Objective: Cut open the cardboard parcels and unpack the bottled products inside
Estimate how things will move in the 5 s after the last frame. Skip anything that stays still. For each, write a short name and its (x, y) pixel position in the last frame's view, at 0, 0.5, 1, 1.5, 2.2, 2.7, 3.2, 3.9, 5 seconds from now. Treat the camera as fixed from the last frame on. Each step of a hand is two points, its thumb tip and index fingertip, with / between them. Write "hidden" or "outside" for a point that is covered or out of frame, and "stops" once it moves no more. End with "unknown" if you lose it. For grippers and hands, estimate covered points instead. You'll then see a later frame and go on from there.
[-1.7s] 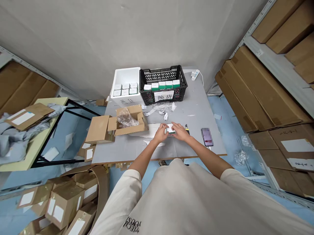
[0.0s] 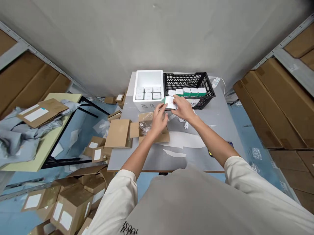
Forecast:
small white and green product box: (170, 102) (145, 83) (139, 80) (139, 85) stops
open cardboard box with bubble wrap: (150, 128) (150, 128) (150, 128) (150, 128) (153, 129) (155, 129) (154, 123) (94, 135) (100, 152)
left hand: (168, 113)/(169, 104) (146, 95)/(144, 85) (141, 95)/(140, 89) (140, 97)/(140, 93) (138, 118)/(138, 112) (144, 143)/(142, 135) (145, 145)/(140, 136) (62, 175)/(47, 168) (99, 158)/(98, 149)
right hand: (172, 109)/(172, 103) (151, 90)/(147, 82) (138, 82)/(139, 77) (139, 89)/(140, 86) (159, 109)/(157, 104) (164, 136)/(164, 125) (166, 139)/(163, 130) (90, 155)/(88, 148) (121, 151)/(121, 145)

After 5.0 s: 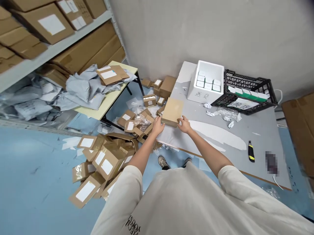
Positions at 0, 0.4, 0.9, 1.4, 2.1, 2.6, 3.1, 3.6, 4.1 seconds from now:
taped cardboard parcel: (172, 112) (178, 113) (210, 124) (225, 132) (224, 132) (223, 135) (222, 136) (228, 135) (225, 137)
left hand: (163, 124)/(163, 116) (173, 125)/(172, 116) (207, 136)/(209, 131) (220, 142)/(222, 139) (227, 142)/(229, 142) (222, 134)/(223, 132) unknown
right hand: (178, 125)/(177, 120) (182, 126)/(182, 121) (218, 138)/(217, 133) (237, 147)/(234, 142) (230, 128)/(230, 122) (238, 135)/(240, 133) (242, 135)/(243, 130) (252, 133)/(251, 134) (247, 141)/(247, 136)

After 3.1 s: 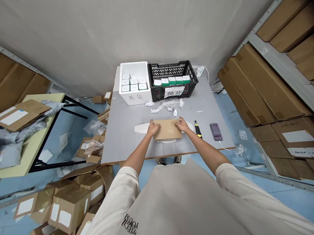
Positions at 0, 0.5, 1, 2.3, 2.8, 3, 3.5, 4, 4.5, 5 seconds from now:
taped cardboard parcel: (167, 129) (170, 127) (169, 130) (170, 126) (174, 123) (173, 124) (174, 124) (161, 123) (163, 119) (174, 122)
right hand: (176, 123)/(179, 117) (181, 118)/(184, 119) (181, 127)/(183, 121) unknown

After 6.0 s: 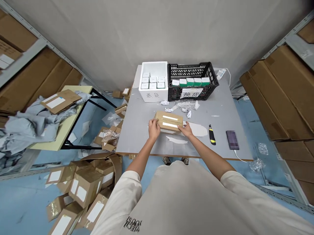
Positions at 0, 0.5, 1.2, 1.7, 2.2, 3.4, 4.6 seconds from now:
taped cardboard parcel: (169, 122) (182, 126) (190, 127) (190, 127) (190, 127) (185, 128) (185, 128)
black and yellow utility knife: (212, 135) (212, 135) (212, 133) (210, 132) (212, 120) (186, 126) (185, 126)
left hand: (158, 125)/(159, 120) (171, 130)/(171, 126) (185, 134)/(187, 130) (185, 134)/(186, 130) (182, 135)/(186, 131) (178, 139)/(184, 134) (177, 137)/(183, 133)
right hand: (178, 126)/(184, 122) (193, 130)/(194, 127) (211, 135)/(214, 134) (211, 136)/(214, 132) (214, 121)/(212, 122) (185, 128)/(185, 127) (186, 128)/(185, 127)

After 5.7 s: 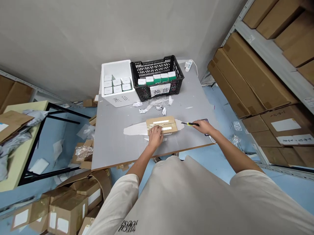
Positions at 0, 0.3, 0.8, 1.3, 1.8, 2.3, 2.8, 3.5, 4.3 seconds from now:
black and yellow utility knife: (191, 124) (186, 125) (184, 123) (182, 122) (184, 125) stops
left hand: (162, 134)/(163, 128) (171, 132)/(171, 125) (170, 133)/(171, 125) (170, 134)/(171, 126) (170, 134)/(170, 126) (170, 133)/(171, 126) (170, 134)/(171, 126) (167, 125)/(168, 118) (167, 124)/(168, 117)
right hand: (194, 126)/(192, 125) (189, 127)/(187, 126) (186, 125)/(184, 124) (185, 123)/(183, 123) (186, 127)/(186, 129) (185, 128)/(185, 130) (184, 128)/(184, 129) (186, 129)/(183, 124) (185, 127)/(182, 122)

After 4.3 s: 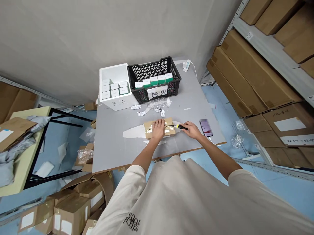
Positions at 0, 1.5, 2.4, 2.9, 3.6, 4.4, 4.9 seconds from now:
taped cardboard parcel: (159, 128) (159, 128) (159, 126) (151, 129) stops
black and yellow utility knife: (181, 127) (166, 121) (173, 119) (170, 128) (173, 125) (174, 131) (171, 130)
left hand: (164, 127)/(165, 120) (153, 135)/(149, 128) (169, 133)/(162, 121) (156, 138)/(160, 126) (159, 137)/(160, 129) stops
right hand: (183, 129)/(180, 124) (167, 124)/(166, 121) (172, 122)/(173, 121) (167, 125)/(168, 127) (175, 127)/(174, 127) (175, 132)/(177, 134) (172, 132)/(172, 134)

